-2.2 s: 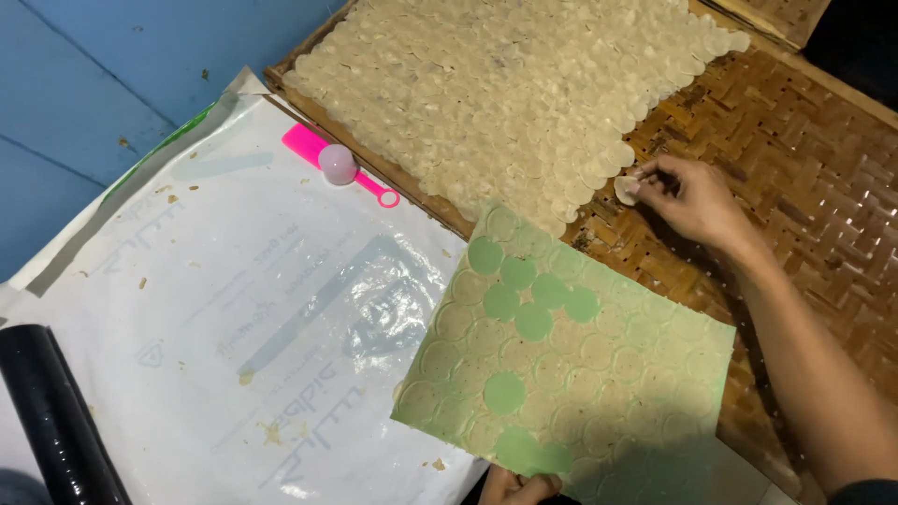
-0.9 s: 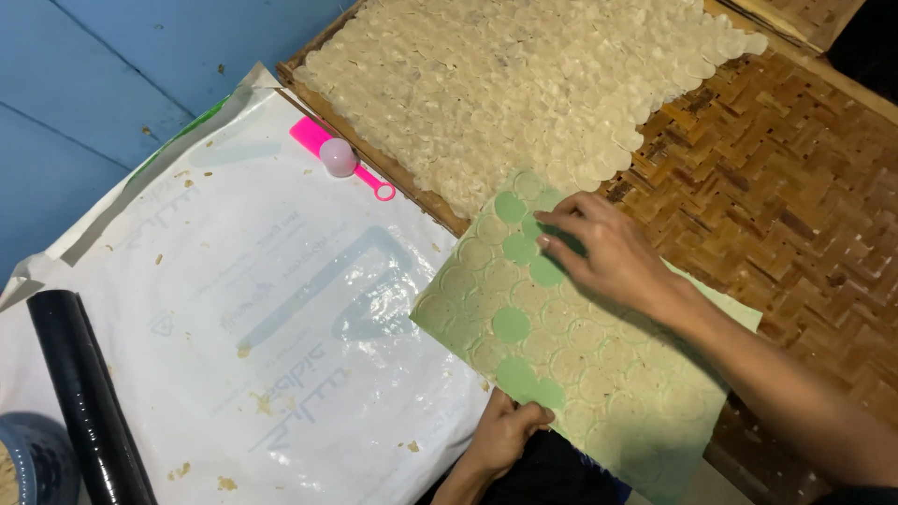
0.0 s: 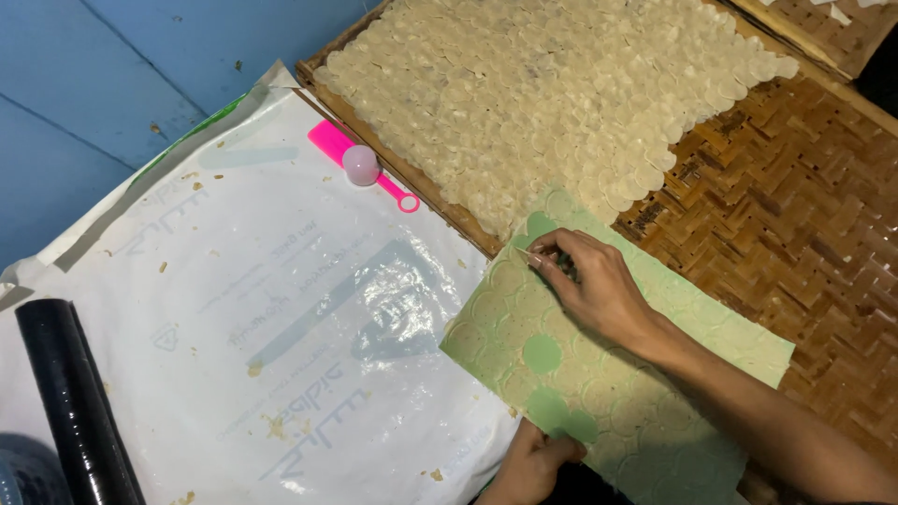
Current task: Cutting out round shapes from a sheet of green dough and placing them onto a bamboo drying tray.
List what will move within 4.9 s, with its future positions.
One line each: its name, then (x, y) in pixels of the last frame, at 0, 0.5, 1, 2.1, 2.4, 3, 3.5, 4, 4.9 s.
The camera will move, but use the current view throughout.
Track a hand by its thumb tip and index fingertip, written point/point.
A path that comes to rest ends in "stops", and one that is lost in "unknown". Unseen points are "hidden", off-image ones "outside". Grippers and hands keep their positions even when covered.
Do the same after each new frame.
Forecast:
round dough disc: (525, 254) (595, 225) (670, 153) hidden hidden hidden hidden hidden hidden
round dough disc: (557, 203) (556, 202) (560, 200) (559, 201) (558, 203) (563, 200) (569, 195) (683, 133) (695, 125)
right hand: (540, 266)/(536, 253) (611, 223)/(603, 213) (684, 147)/(687, 138) (580, 208)/(579, 201) (561, 218)/(565, 205) (566, 207)/(570, 206) (577, 202)/(581, 195) (705, 128)/(713, 121) (703, 125)/(705, 116)

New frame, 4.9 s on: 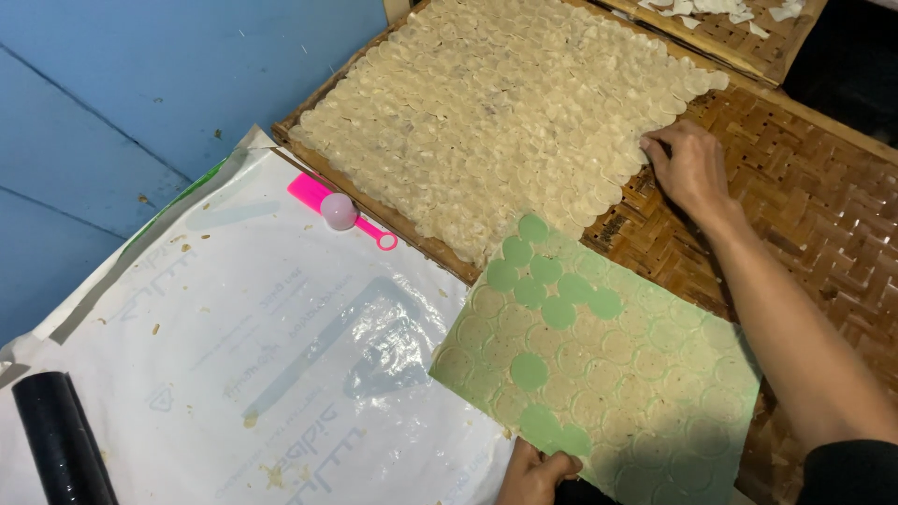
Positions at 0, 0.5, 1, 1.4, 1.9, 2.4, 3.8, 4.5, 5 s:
round dough disc: (561, 247) (562, 247) (562, 249) (560, 252) (562, 248) (630, 191) hidden hidden hidden
right hand: (647, 146)/(649, 137) (651, 146)/(660, 117) (563, 263)/(563, 254) (561, 262)/(563, 252) (565, 255)/(570, 247) (641, 185)/(641, 176) (609, 183)/(606, 169) (499, 309)/(505, 299) (507, 309)/(503, 303)

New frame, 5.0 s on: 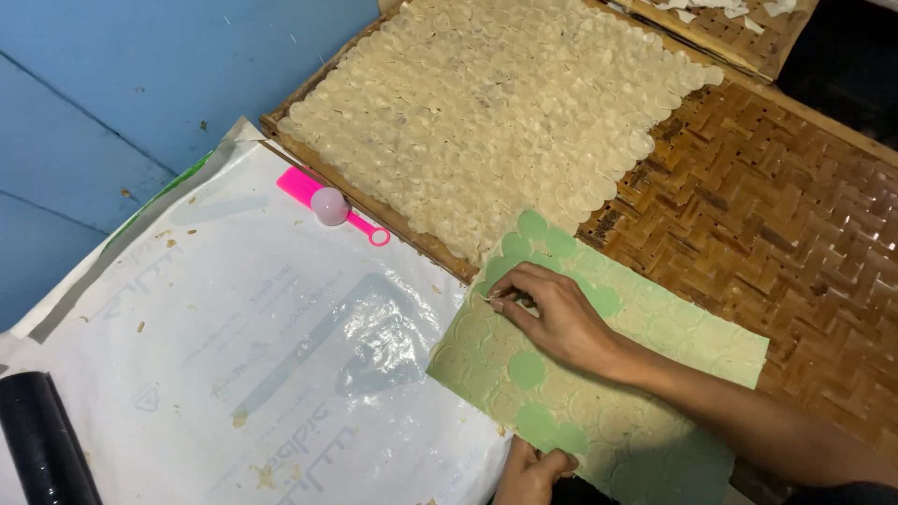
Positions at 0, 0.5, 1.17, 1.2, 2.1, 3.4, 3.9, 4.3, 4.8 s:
green sheet with cut dough: (593, 362) (597, 364) (601, 352) (601, 352) (621, 361) (619, 360) stops
round dough disc: (490, 297) (594, 215) (660, 124) (660, 124) hidden hidden hidden hidden hidden
round dough disc: (469, 330) (477, 318) (479, 308) (480, 308) (508, 294) (552, 258) (656, 148) (667, 131) hidden
round dough disc: (450, 361) (456, 349) (457, 337) (457, 337) (471, 322) (480, 321) stops
round dough disc: hidden (522, 311) (525, 303) (526, 303) hidden (542, 298) stops
left hand: (566, 465)/(561, 428) (567, 459)/(560, 422) (563, 458)/(558, 412) (563, 459)/(558, 411) (568, 444)/(572, 425) (572, 442)/(578, 421) (568, 440)/(574, 416) (569, 442)/(575, 417) (571, 439)/(574, 423)
right hand: (499, 307)/(495, 301) (615, 212)/(611, 201) (661, 131)/(663, 123) (661, 131)/(662, 123) (512, 313)/(505, 287) (565, 265)/(560, 255) (667, 145)/(668, 142) (669, 135)/(671, 119) (560, 257)/(553, 249)

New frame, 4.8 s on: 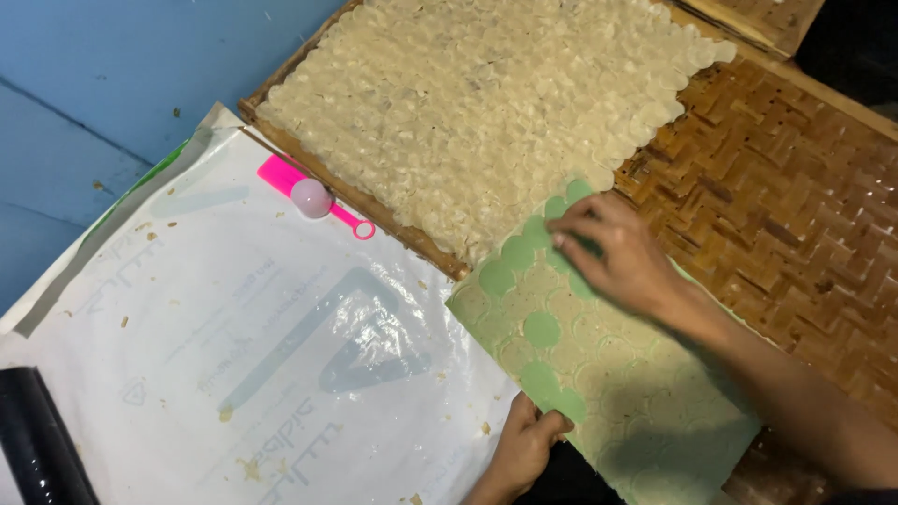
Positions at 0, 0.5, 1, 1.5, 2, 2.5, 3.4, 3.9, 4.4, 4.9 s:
round dough disc: (473, 302) (474, 302) (478, 310) (491, 289) (649, 156) (698, 70) hidden hidden hidden hidden
round dough disc: (539, 283) hidden hidden hidden (545, 279) (543, 282) (541, 277) (543, 285) (542, 287) (635, 199)
right hand: (557, 241)/(550, 232) (480, 322)/(478, 301) (485, 323)/(483, 306) (503, 305)/(503, 276) (661, 159)/(661, 132) (702, 88)/(702, 59) (651, 154)/(650, 133) (550, 294)/(550, 271) (548, 297)/(548, 282) (649, 201)/(649, 188)

